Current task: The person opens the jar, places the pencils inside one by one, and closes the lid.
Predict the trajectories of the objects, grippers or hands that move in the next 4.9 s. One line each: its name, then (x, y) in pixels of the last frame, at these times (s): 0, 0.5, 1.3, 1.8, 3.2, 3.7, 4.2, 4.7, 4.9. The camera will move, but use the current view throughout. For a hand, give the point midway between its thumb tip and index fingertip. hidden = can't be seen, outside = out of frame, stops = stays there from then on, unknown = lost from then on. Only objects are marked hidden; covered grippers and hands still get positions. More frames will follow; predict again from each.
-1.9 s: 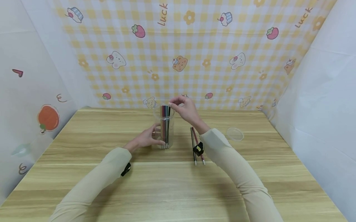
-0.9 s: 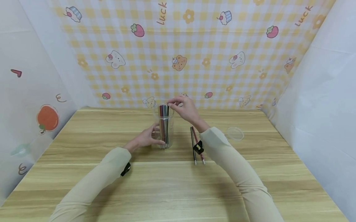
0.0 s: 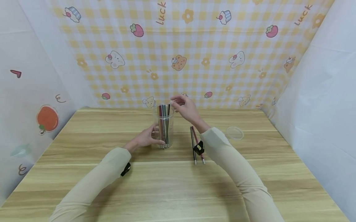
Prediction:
red pencil: (199, 145) (199, 145) (198, 144) (199, 145) (201, 132) (200, 113) (197, 97) (189, 88) (182, 91)
right hand: (169, 101) (186, 108) (191, 132) (193, 132) (200, 114) (205, 95) (208, 77) (205, 69) (197, 72)

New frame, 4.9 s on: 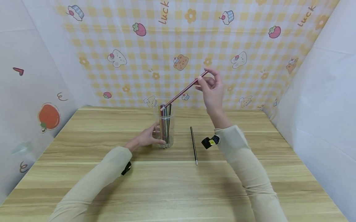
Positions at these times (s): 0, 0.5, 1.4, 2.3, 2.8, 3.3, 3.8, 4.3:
red pencil: (184, 91) (170, 110) (166, 123) (166, 125) (166, 126) (166, 124) (164, 125) (163, 125)
right hand: (199, 72) (176, 92) (171, 103) (169, 104) (169, 104) (171, 102) (166, 106) (177, 99)

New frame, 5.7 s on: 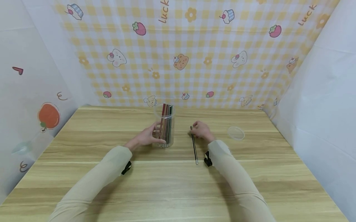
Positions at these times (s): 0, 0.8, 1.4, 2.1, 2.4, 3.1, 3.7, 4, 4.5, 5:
black pencil: (194, 145) (197, 144) (198, 134) (199, 113) (198, 105) (194, 89) (176, 102) (170, 110) (166, 122) (165, 124)
right hand: (189, 130) (191, 128) (198, 114) (203, 94) (204, 86) (209, 72) (186, 83) (176, 91) (168, 99) (163, 102)

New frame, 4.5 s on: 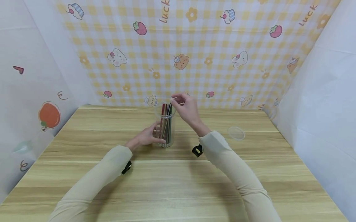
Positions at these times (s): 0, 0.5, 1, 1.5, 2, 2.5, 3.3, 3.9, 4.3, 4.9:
right hand: (168, 99) (164, 102) (164, 102) (164, 102) (162, 105) (172, 97) (211, 100) (233, 115) (239, 123) (237, 133)

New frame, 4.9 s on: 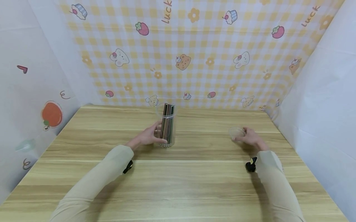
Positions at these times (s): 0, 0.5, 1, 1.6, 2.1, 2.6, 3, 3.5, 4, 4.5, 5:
clear round plastic lid: (237, 133) (238, 131) (234, 127) (228, 121) (219, 115) (208, 110) (195, 106) (177, 106) (167, 107) (166, 109) (165, 110)
right hand: (238, 134) (240, 131) (237, 125) (228, 119) (219, 111) (205, 109) (191, 105) (173, 104) (163, 107) (160, 108) (159, 109)

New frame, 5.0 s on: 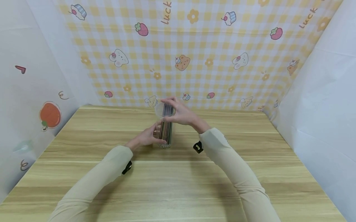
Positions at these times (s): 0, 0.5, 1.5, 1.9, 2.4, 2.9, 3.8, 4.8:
right hand: (158, 109) (161, 109) (163, 108) (161, 108) (164, 107) (166, 107) (161, 108) (162, 107)

